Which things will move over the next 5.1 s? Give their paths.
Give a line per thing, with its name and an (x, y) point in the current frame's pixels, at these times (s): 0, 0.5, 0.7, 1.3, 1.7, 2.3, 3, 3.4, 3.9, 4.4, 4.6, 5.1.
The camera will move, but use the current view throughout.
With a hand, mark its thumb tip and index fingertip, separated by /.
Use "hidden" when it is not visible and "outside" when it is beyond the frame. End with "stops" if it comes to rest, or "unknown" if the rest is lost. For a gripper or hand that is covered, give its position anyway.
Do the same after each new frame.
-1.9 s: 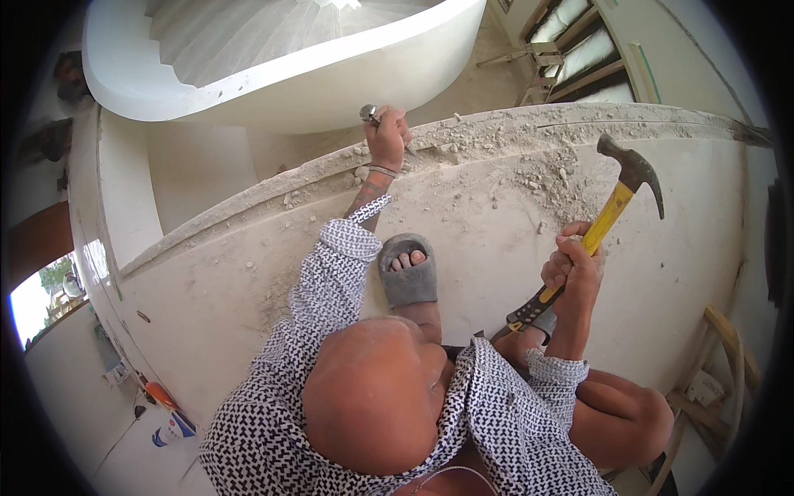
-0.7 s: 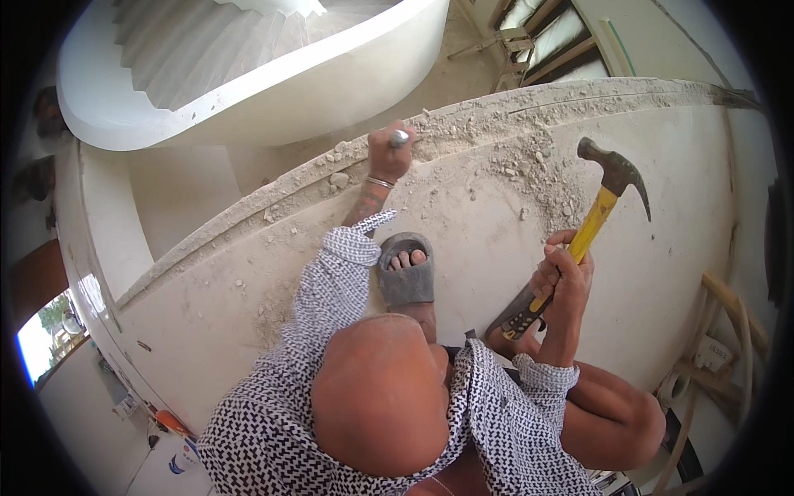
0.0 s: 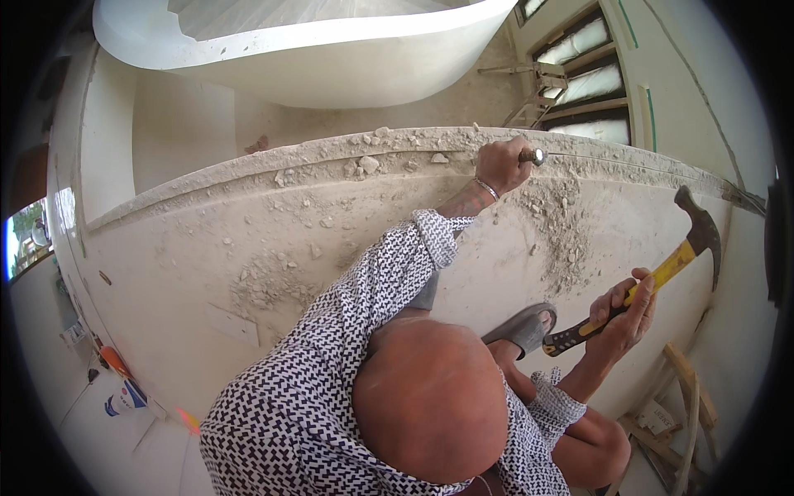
claw hammer with yellow and black handle: (648, 286) (686, 326) (559, 247) (701, 322) (682, 293) (644, 293) (689, 294) (673, 277) (602, 260) (595, 271) (607, 277) (697, 357)
metal chisel: (509, 157) (510, 162) (508, 153) (513, 163) (502, 160) (509, 161) (501, 161) (500, 164) (495, 160) (513, 148) (534, 170) (532, 160)
left hand: (527, 154)/(524, 153) (525, 161)/(523, 158) (527, 147)/(524, 144) (529, 159)/(520, 160) (521, 159)/(514, 159) (527, 163)/(519, 159) (520, 162)/(510, 162) (521, 163)/(509, 164) (520, 159)/(507, 159) (533, 139)/(525, 147) (551, 165)/(544, 165) (552, 162)/(542, 160)
right hand: (653, 282)/(636, 271) (700, 313)/(681, 298) (550, 248)/(540, 260) (703, 300)/(685, 297) (690, 273)/(675, 277) (648, 267)/(636, 278) (691, 261)/(682, 278) (668, 251)/(662, 265) (581, 247)/(583, 262) (583, 258)/(582, 271) (596, 267)/(590, 278) (719, 353)/(708, 341)

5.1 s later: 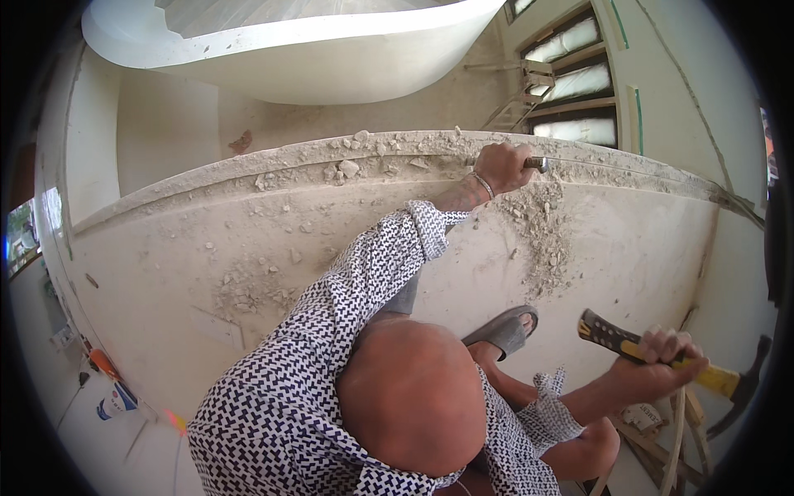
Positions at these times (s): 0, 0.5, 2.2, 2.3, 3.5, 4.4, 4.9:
claw hammer with yellow and black handle: (676, 362) (687, 322) (668, 309) (631, 291) (687, 297) (644, 272) (562, 242)
metal chisel: (510, 162) (499, 156) (493, 161) (499, 162) (490, 161) stops
left hand: (531, 164)/(520, 163) (520, 156)/(513, 154) (514, 162)/(504, 161) (516, 163)/(506, 162) (507, 163)/(497, 162) stops
right hand: (699, 359)/(688, 347) (698, 289)/(677, 292) (662, 262)/(654, 272) (624, 252)/(620, 263) (670, 257)/(662, 275) (625, 238)/(618, 251) (552, 231)/(552, 242)

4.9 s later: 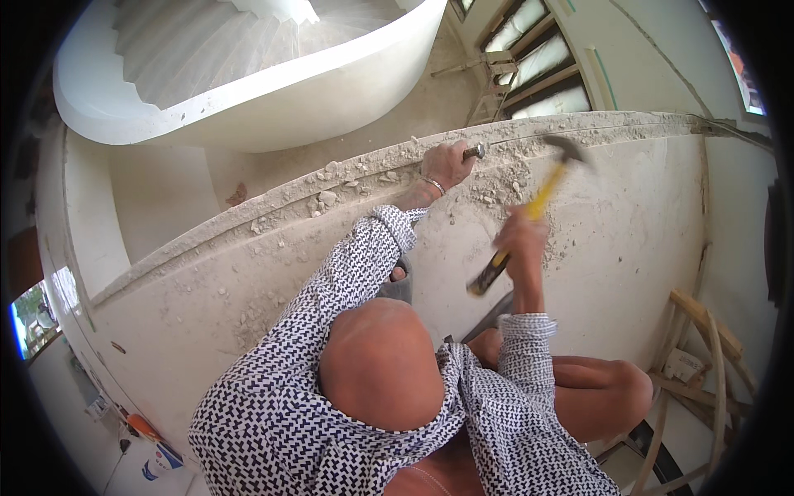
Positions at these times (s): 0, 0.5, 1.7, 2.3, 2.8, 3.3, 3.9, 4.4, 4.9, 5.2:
claw hammer with yellow and black handle: (531, 213) (558, 220) (564, 249) (556, 245) (542, 237) (546, 234) (457, 228) (488, 222) (523, 220) (470, 228)
metal chisel: (455, 157) (439, 159) (325, 185) (303, 185) (327, 195) (410, 165) stops
left hand: (470, 155)/(461, 153) (455, 154)/(446, 152) (338, 164)/(338, 180) (298, 166)/(302, 183) (343, 176)/(345, 184) (426, 162)/(421, 162) (425, 160)/(418, 161) (424, 158)/(410, 160) (424, 160)/(412, 161) (418, 158)/(408, 158)
right hand: (518, 206)/(522, 216) (546, 206)/(552, 220) (545, 238)/(552, 252) (535, 236)/(541, 248) (528, 229)/(525, 235) (553, 220)/(536, 224) (475, 213)/(470, 226) (493, 201)/(485, 218) (522, 201)/(508, 214) (465, 208)/(460, 224)

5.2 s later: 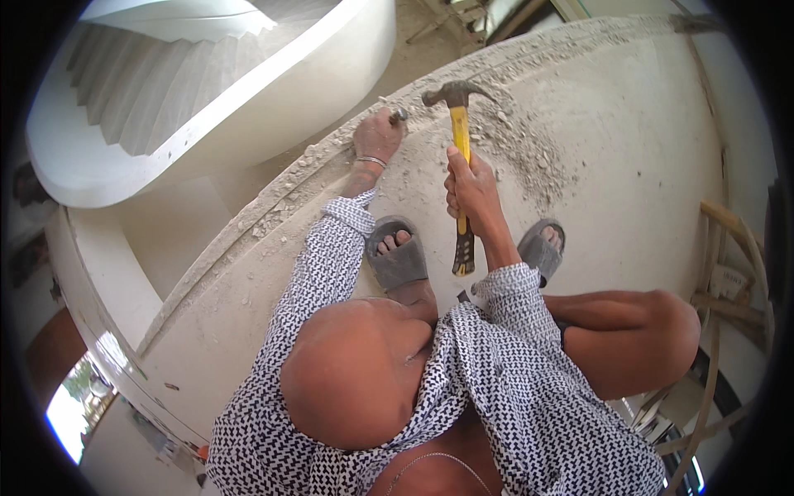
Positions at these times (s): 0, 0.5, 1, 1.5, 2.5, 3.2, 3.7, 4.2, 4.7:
claw hammer with yellow and black handle: (462, 171) (477, 183) (495, 173) (447, 189) (473, 155) (441, 159) (482, 157) (496, 145) (517, 178)
metal chisel: (385, 126) (382, 126) (376, 121) (379, 126) (377, 129) (368, 127) (370, 129) (369, 129) (396, 131)
left hand: (396, 118)/(387, 121) (391, 117)/(380, 122) (388, 115)/(376, 119) (398, 111)/(387, 118) (389, 120)/(381, 122) (382, 119)/(374, 124) (384, 119)/(373, 123) (383, 117)/(373, 123) (414, 112)/(411, 136)
right hand: (450, 151)/(451, 170) (466, 154)/(466, 171) (484, 155)/(487, 161) (446, 156)/(441, 175) (466, 137)/(460, 153) (444, 133)/(439, 149) (480, 127)/(474, 144) (493, 117)/(486, 133) (511, 178)/(520, 176)

